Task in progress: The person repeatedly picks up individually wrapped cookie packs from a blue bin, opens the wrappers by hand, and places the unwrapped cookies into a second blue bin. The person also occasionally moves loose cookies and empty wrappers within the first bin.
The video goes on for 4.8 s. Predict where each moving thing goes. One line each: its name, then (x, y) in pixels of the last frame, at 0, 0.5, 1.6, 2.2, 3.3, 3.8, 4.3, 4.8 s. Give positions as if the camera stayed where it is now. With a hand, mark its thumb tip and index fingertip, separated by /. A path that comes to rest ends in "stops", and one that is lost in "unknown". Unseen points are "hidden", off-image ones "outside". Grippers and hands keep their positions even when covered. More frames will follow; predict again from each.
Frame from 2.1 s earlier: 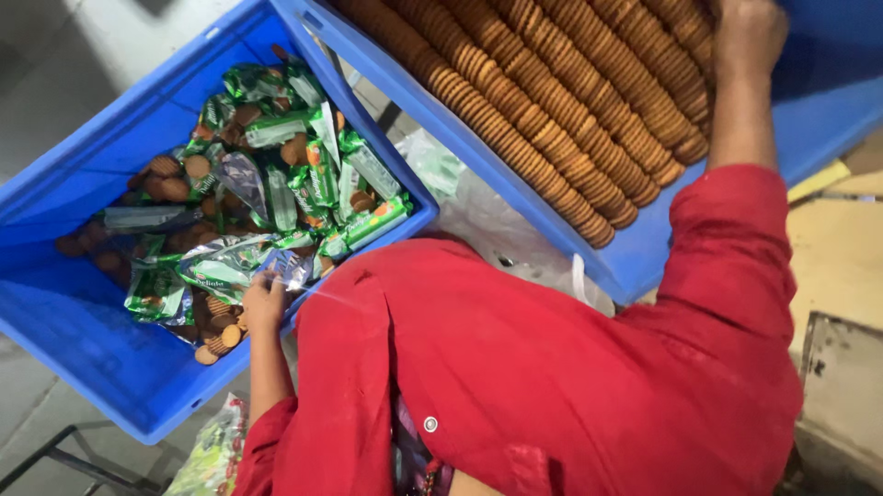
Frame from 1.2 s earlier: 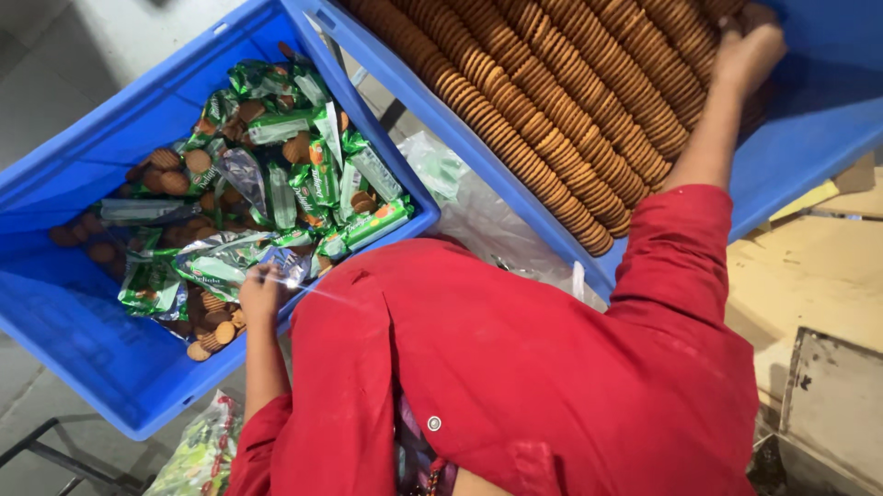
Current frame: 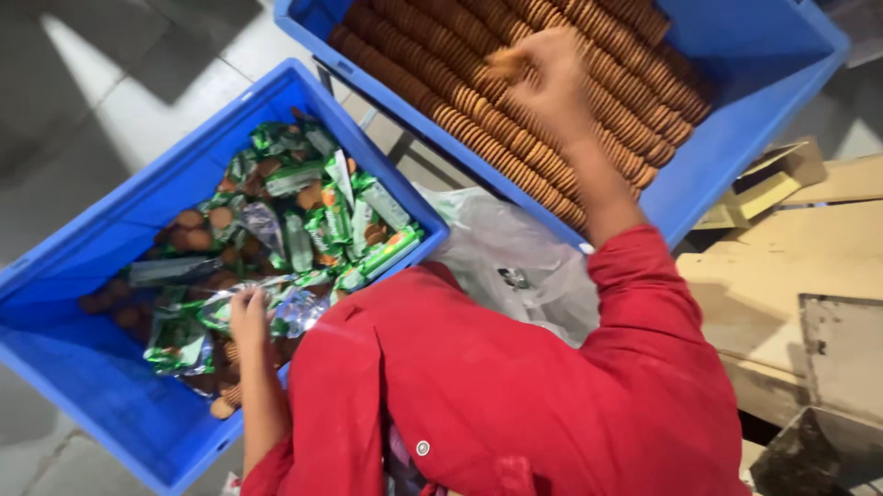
green cookie pack wrapper: (298, 241) (298, 241) (298, 241) (298, 241) (306, 274) (246, 297) (251, 287) (250, 299)
torn green and silver wrapper: (294, 306) (299, 305) (299, 305) (240, 340) (203, 367) stops
crumpled green and silver wrapper: (228, 306) (228, 306) (228, 335) (176, 341) (145, 339) stops
small stack of round cookies: (508, 65) (705, 37) hidden hidden hidden hidden hidden hidden
left hand: (258, 286)/(257, 287) (260, 326)/(253, 324) (251, 365)/(209, 343) (207, 338)/(197, 338) (298, 280)/(295, 259) (242, 266)/(236, 244) (240, 328)/(228, 280) (270, 311)/(228, 293)
right hand: (522, 83)/(518, 59) (720, 20)/(732, 18) unknown

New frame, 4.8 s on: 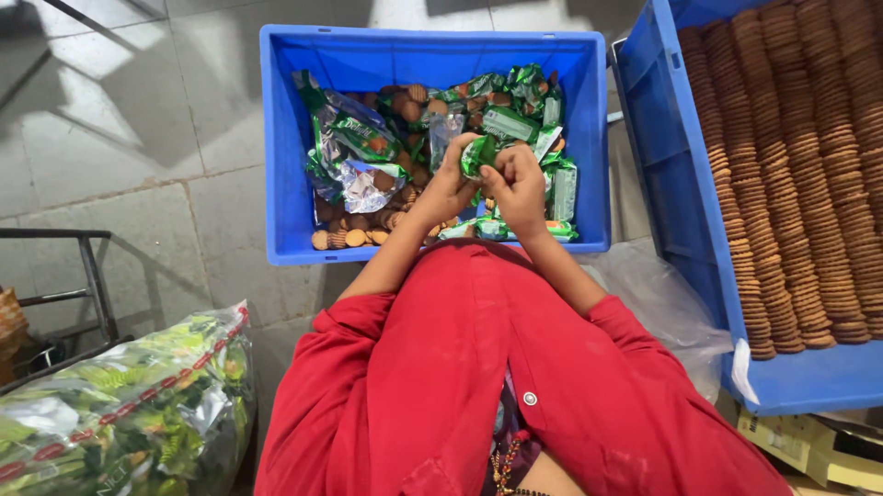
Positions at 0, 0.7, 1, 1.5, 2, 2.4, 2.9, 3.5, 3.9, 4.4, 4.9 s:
green cookie pack wrapper: (479, 157) (471, 167) (479, 174) (480, 177) (486, 177) (489, 172) (487, 175) (480, 186) (481, 174) (490, 179) (464, 163)
stack of round cookies: hidden hidden hidden hidden (492, 178) (495, 174) (488, 183) (481, 208) (481, 184) (481, 186) (462, 171)
left hand: (481, 179)/(477, 138) (474, 189)/(484, 156) (472, 178)/(487, 155) (478, 175)/(478, 166) (478, 170)/(474, 171) (473, 164)/(471, 170) (470, 166)/(475, 167) (476, 182)/(470, 174) (463, 158)/(476, 154) (464, 160)/(482, 155) (439, 151)/(471, 149)
right hand: (486, 168)/(498, 170) (480, 183)/(483, 181) (498, 166)/(499, 159) (491, 181)/(495, 166) (515, 166)/(513, 165) (523, 163)/(520, 159) (507, 163)/(502, 164) (488, 170)/(494, 173) (515, 156)/(505, 158) (523, 143)/(509, 152) (485, 182)/(505, 139)

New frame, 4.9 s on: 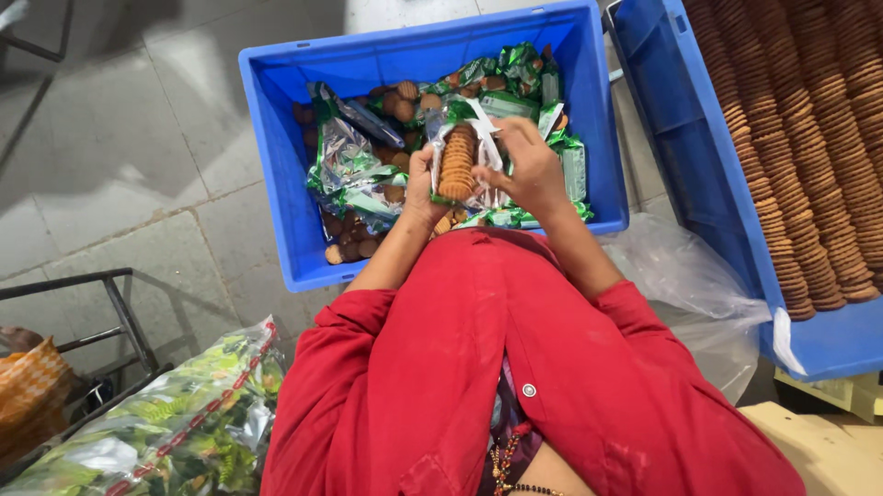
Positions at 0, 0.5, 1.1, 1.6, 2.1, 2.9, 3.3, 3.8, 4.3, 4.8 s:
green cookie pack wrapper: (462, 152) (466, 151) (546, 144) (509, 173) (514, 186) (522, 207) (504, 183) (503, 181) (496, 183) (404, 214)
stack of round cookies: (458, 163) (465, 174) (474, 185) (530, 157) (525, 176) (882, 209) outside outside outside hidden
left hand: (431, 146)/(464, 140) (441, 151)/(458, 139) (472, 155)/(482, 143) (445, 153)/(451, 154) (504, 121)/(540, 146) (442, 195)/(440, 187) (418, 238)/(414, 233) (415, 240)/(412, 236) (411, 242)/(409, 238) (418, 244)/(415, 241)
right hand: (479, 174)/(493, 127) (463, 209)/(477, 127) (467, 215)/(492, 133) (512, 198)/(533, 133) (518, 224)/(531, 149) (838, 255)/(850, 211) outside outside outside outside

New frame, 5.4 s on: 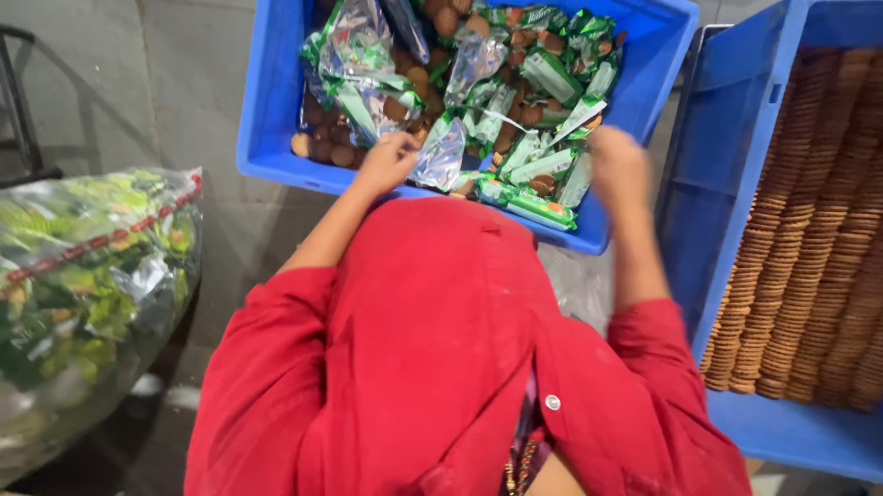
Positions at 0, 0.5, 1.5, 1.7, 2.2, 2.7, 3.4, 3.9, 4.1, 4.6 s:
green cookie pack wrapper: (491, 113) (490, 114) (481, 110) (474, 119) (480, 83) (479, 107) (483, 125) (487, 114) (488, 125) (489, 166)
left hand: (412, 158)/(412, 148) (338, 153)/(341, 144) (481, 142)/(491, 96) (478, 128)/(485, 88) (458, 57)/(492, 50) (485, 137)/(488, 90) (498, 139)/(493, 109) (488, 129)/(497, 99) (482, 122)/(497, 116) (468, 137)/(482, 127)
right hand: (597, 150)/(590, 141) (481, 136)/(485, 136) (495, 136)/(507, 121) (492, 122)/(502, 109) (482, 111)/(509, 90) (499, 116)/(500, 105) (500, 136)/(506, 125) (502, 127)/(513, 119) (501, 130)/(508, 120) (497, 134)/(502, 123)

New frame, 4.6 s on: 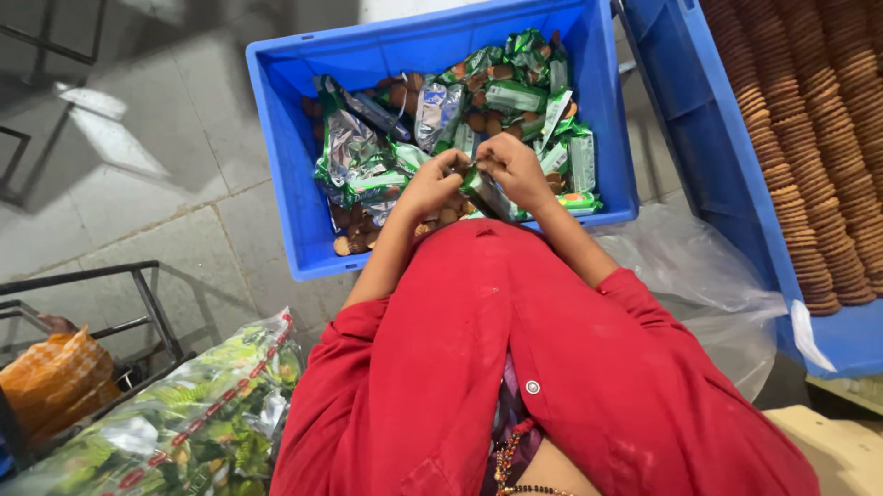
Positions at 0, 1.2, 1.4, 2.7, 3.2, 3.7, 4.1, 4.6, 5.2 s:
green cookie pack wrapper: (487, 193) (480, 175) (480, 173) (486, 152) (469, 167) (497, 142) (498, 127) (485, 123) (491, 125)
stack of round cookies: hidden hidden hidden (484, 145) (468, 178) (475, 173) (470, 166) (460, 159) (466, 166)
left hand: (460, 178)/(467, 165) (472, 169)/(472, 164) (472, 166)/(473, 162) (463, 156)/(470, 159) (448, 135)/(458, 133) (468, 146)/(485, 144) (446, 143)/(470, 126) (437, 137)/(457, 117) (454, 144)/(465, 123)
right hand: (478, 165)/(477, 155) (482, 165)/(490, 160) (486, 155)/(488, 153) (512, 126)/(508, 129) (489, 145)/(486, 153) (548, 75)/(542, 77) (560, 45)/(556, 44) (543, 87)/(542, 81) (479, 172)/(481, 118)

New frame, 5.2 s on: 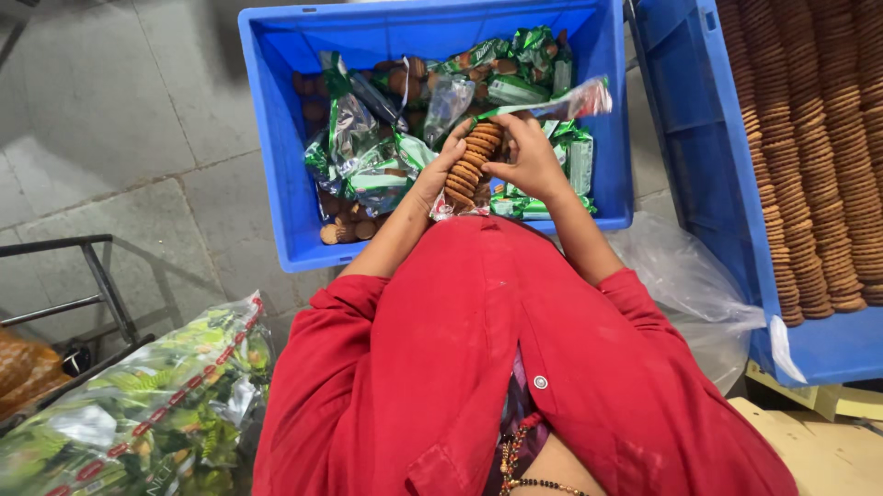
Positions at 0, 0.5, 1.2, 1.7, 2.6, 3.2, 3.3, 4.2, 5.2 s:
green cookie pack wrapper: (499, 124) (500, 138) (484, 180) (479, 167) (468, 155) (466, 150) (462, 141) (462, 124) (488, 170)
stack of round cookies: (472, 163) (477, 160) (507, 149) (587, 125) outside outside outside hidden hidden
short stack of round cookies: hidden hidden hidden (484, 161) (457, 167) (455, 162) (449, 155) (466, 152) (490, 160)
left hand: (462, 140)/(473, 120) (465, 141)/(474, 120) (493, 131)/(511, 155) (485, 118)/(496, 151) (437, 134)/(458, 136) (434, 130)/(451, 140) (428, 123)/(442, 135) (441, 110)/(458, 96) (488, 111)/(514, 131)
right hand: (486, 169)/(494, 116) (488, 161)/(498, 111) (510, 163)/(522, 119) (581, 149)/(589, 97) outside outside outside (479, 161)/(464, 122) (516, 146)/(492, 126)

